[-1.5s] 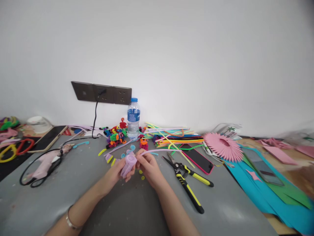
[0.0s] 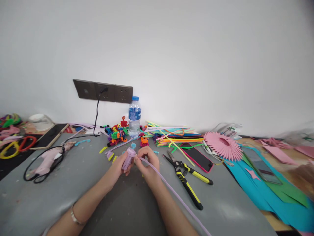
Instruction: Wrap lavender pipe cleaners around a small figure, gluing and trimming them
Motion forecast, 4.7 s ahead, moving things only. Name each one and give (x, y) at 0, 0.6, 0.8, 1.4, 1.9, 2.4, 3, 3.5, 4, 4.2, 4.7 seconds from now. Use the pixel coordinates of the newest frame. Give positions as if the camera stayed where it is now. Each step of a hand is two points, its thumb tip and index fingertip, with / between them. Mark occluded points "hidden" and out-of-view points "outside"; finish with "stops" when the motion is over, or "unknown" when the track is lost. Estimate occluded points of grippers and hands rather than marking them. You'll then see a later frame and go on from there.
lavender pipe cleaner figure: (129, 158) (130, 158) (130, 158) (130, 157) (129, 158) (129, 157) (119, 148) (122, 147) (130, 154) (131, 151) (134, 155)
left hand: (131, 149)/(133, 163) (130, 153)/(128, 168) (131, 154)/(128, 168) (130, 152)/(128, 166) (128, 150)/(133, 161) (129, 148)/(135, 159) (120, 146)/(120, 146) (123, 146)/(124, 145) (133, 153)/(133, 149) (134, 156)/(134, 150) (132, 157)/(134, 152)
right hand: (136, 156)/(138, 160) (136, 157)/(137, 163) (136, 158)/(139, 165) (135, 157)/(137, 162) (140, 151)/(142, 153) (145, 146)/(145, 151) (146, 145)/(146, 148) (147, 148)/(143, 144) (144, 149)/(145, 153) (143, 149)/(144, 153) (144, 151)/(142, 153)

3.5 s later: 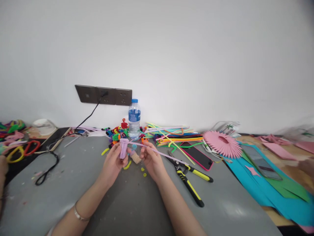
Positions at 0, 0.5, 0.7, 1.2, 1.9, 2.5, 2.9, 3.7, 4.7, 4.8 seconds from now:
lavender pipe cleaner figure: (124, 147) (131, 154) (132, 151) (135, 154) (135, 167) (131, 157) (126, 151) (131, 154) (133, 157) (133, 155)
left hand: (124, 146)/(125, 146) (134, 153)/(134, 150) (135, 155)/(135, 151) (133, 157)/(135, 153) (136, 164)/(138, 165) (131, 156)/(132, 155) (125, 149)/(124, 152) (128, 152)/(130, 155) (134, 159)/(133, 158) (133, 157)/(132, 158)
right hand: (147, 147)/(144, 144) (144, 149)/(146, 153) (144, 149)/(145, 153) (144, 151)/(143, 153) (138, 152)/(136, 154) (144, 150)/(142, 151) (137, 157)/(136, 160) (139, 155)/(140, 157) (145, 151)/(142, 153) (142, 152)/(142, 154)

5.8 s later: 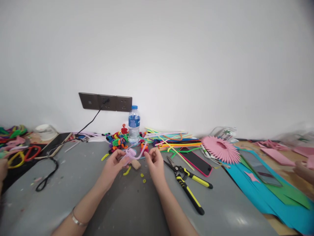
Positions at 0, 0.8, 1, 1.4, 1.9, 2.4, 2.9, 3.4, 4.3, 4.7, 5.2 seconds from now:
lavender pipe cleaner figure: (130, 155) (132, 159) (133, 159) (133, 159) (132, 160) (134, 159) (140, 164) (141, 164) (141, 167) stops
black and yellow shears: (180, 173) (180, 173) (180, 173) (180, 173) (180, 173) (180, 173) (179, 175) (189, 184) (165, 192) stops
left hand: (130, 157)/(126, 158) (132, 161)/(127, 160) (134, 163)/(128, 163) (134, 165)/(127, 163) (135, 166)/(126, 163) (135, 163)/(127, 163) (139, 169)/(137, 159) (140, 169)/(137, 163) (141, 173)/(135, 170) (141, 175)/(134, 171) (142, 176)/(134, 172)
right hand: (145, 152)/(149, 157) (136, 162)/(136, 155) (136, 161)/(138, 156) (137, 161)/(138, 157) (136, 162)/(137, 156) (172, 160)/(174, 164) (177, 183)/(184, 189) (188, 194)/(184, 197) (160, 204)/(158, 200) (159, 204)/(157, 198) (158, 205)/(156, 195)

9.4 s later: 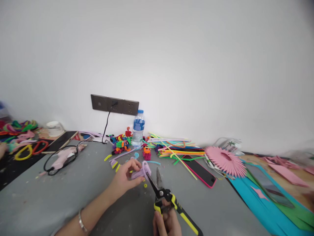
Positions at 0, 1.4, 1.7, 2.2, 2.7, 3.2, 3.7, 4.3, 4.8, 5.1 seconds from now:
lavender pipe cleaner figure: (143, 170) (142, 169) (141, 167) stops
black and yellow shears: hidden hidden (163, 192) (162, 186) stops
left hand: (144, 178)/(136, 174) (143, 177)/(135, 173) (141, 175)/(134, 172) (140, 171)/(132, 169) stops

